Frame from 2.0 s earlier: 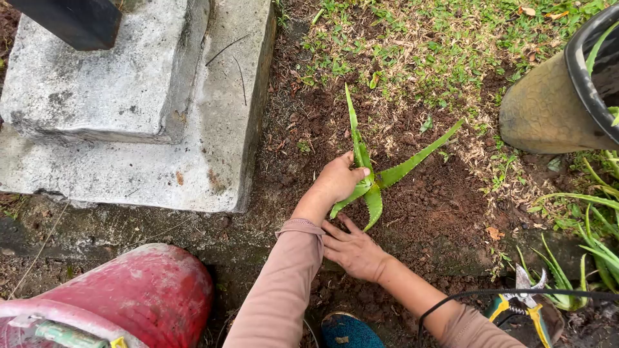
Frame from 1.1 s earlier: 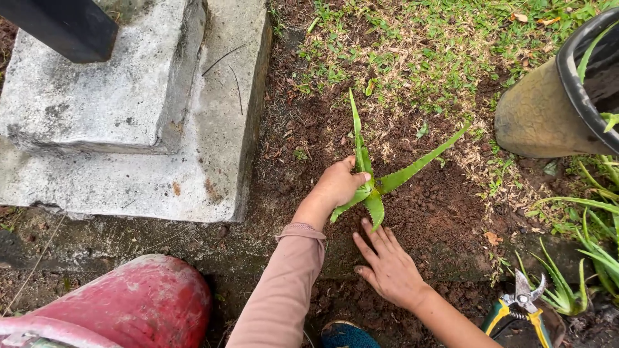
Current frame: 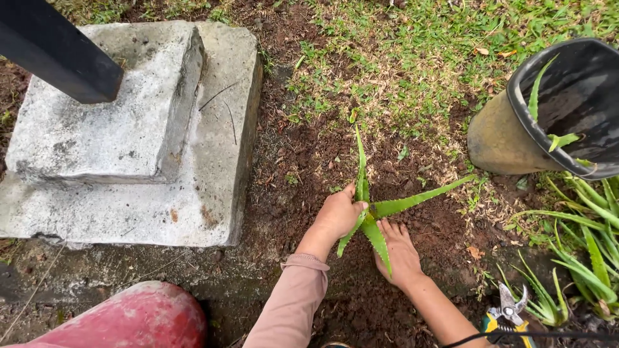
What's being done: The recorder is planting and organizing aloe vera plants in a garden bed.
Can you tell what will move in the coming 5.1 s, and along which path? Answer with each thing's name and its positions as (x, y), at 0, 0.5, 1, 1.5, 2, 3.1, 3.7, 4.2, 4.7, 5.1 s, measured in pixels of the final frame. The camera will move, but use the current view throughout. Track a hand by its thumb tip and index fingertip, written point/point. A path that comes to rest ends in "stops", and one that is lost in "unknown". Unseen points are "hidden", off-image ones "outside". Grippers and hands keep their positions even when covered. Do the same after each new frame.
left hand: (365, 205)/(359, 188) (366, 207)/(355, 190) (369, 206)/(355, 189) (329, 244)/(308, 223) (350, 228)/(341, 206) (369, 221)/(363, 204) (367, 225)/(362, 204) (362, 225)/(359, 203) (369, 227)/(365, 205) (369, 229)/(364, 202)
right hand: (380, 247)/(379, 222) (374, 215)/(370, 206) (380, 219)/(381, 213) (365, 226)/(367, 218) (366, 226)/(366, 216) (385, 282)/(432, 253) (357, 271)/(346, 256) (394, 241)/(416, 222) (373, 234)/(377, 232) (370, 238)/(369, 228)

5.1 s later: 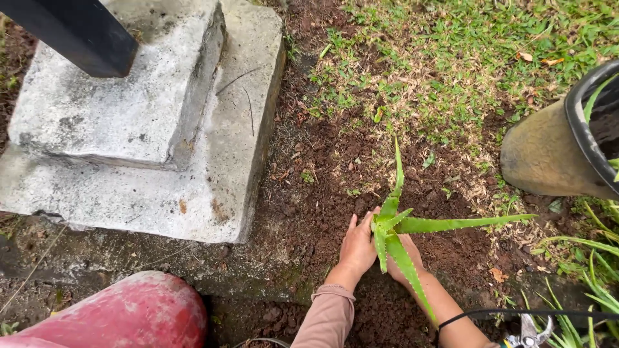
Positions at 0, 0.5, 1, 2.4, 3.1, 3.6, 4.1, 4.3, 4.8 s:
left hand: (382, 236)/(379, 207) (380, 236)/(356, 203) (371, 237)/(371, 212) (358, 321)/(364, 305) outside/(392, 346) (367, 334)/(361, 332) (375, 333)/(360, 311) (383, 329)/(378, 313) (380, 300)/(369, 268)
right hand: (382, 244)/(381, 234) (381, 245)/(376, 234) (383, 243)/(381, 232) outside/(411, 346) outside/(407, 338) outside/(422, 343) (396, 329)/(426, 315) (401, 321)/(415, 316) (401, 281)/(393, 270)

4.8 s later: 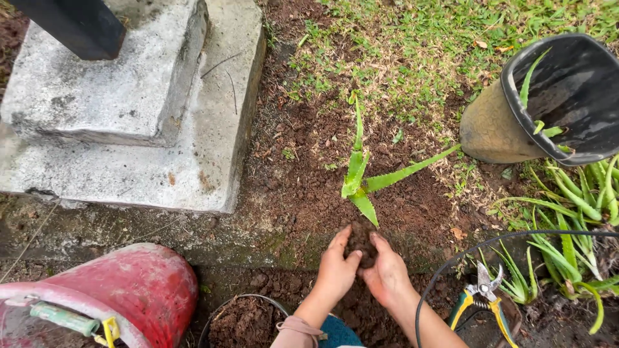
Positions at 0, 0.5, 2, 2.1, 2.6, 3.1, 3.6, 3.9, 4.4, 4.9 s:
left hand: (357, 252)/(348, 226) (331, 209)/(337, 183) (357, 206)/(350, 179) (360, 204)/(348, 179) (346, 199)/(343, 177) (343, 214)/(339, 191) (336, 196)/(326, 177) (344, 200)/(344, 175) (350, 210)/(340, 182) (346, 220)/(343, 197)
right hand: (377, 236)/(371, 228) (375, 210)/(375, 198) (374, 199)/(374, 188) (371, 197)/(372, 186) (370, 246)/(366, 217) (372, 201)/(379, 181) (365, 212)/(363, 201) (357, 190)/(354, 179) (349, 197)/(348, 188) (372, 217)/(369, 203)

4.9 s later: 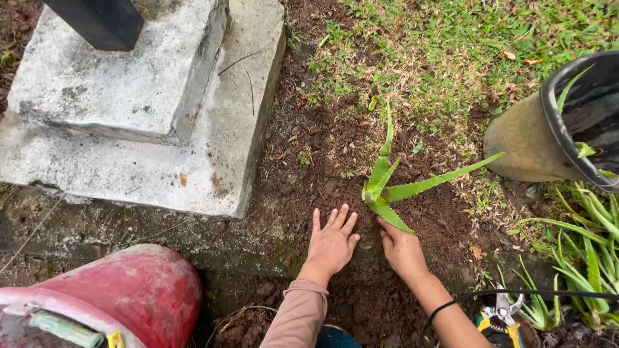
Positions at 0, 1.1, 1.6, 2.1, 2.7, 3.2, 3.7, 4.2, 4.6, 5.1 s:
left hand: (357, 236)/(354, 213) (257, 265)/(262, 228) (261, 261)/(262, 229) (273, 253)/(262, 229) (338, 219)/(334, 191) (349, 231)/(340, 205) (340, 271)/(339, 243) (331, 305)/(336, 289) (340, 308)/(345, 292) (345, 309)/(349, 294)
right hand: (383, 234)/(379, 220) (327, 249)/(315, 232) (333, 230)/(326, 219) (284, 213)/(268, 195) (359, 242)/(351, 224) (365, 244)/(361, 225) (435, 344)/(444, 322) outside/(392, 339) (422, 345)/(416, 334) (412, 344)/(405, 333)

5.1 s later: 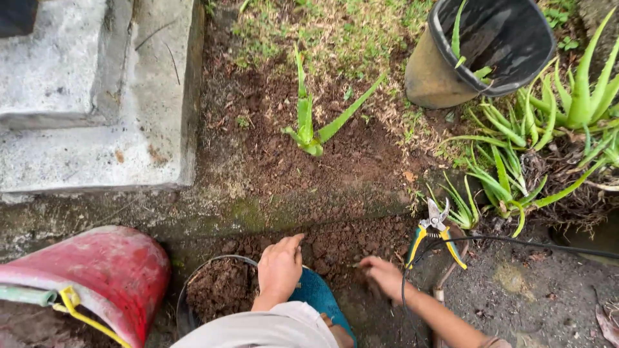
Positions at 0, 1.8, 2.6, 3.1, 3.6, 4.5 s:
black plastic bucket with aloe cuttings: (479, 50) (484, 117) outside outside outside hidden
left hand: (297, 251)/(300, 238) (283, 255)/(287, 243) (287, 254)/(289, 241) (284, 246)/(286, 235) (296, 247)/(297, 235) (310, 260)/(299, 241)
right hand: (368, 274)/(362, 267) (515, 167)/(507, 169) outside unknown

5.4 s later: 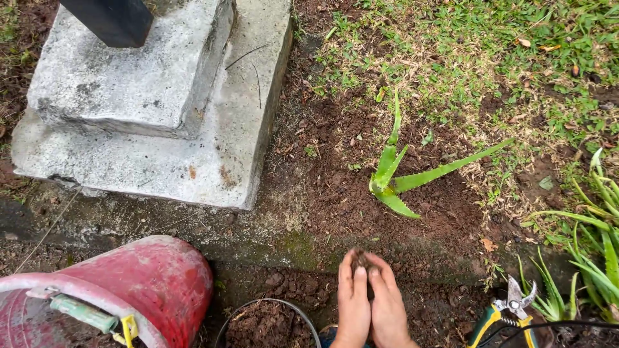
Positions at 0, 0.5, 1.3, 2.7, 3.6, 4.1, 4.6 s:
left hand: (357, 267)/(353, 250) (354, 201)/(349, 169) (360, 220)/(355, 195) (270, 332)/(284, 317) (260, 309)/(275, 296) (367, 318)/(366, 312) (375, 335)/(373, 311)
right hand: (375, 269)/(364, 256) (367, 223)/(374, 210) (371, 227)/(375, 216) (315, 308)/(300, 295) (381, 322)/(372, 303) outside (428, 344)/(427, 327)

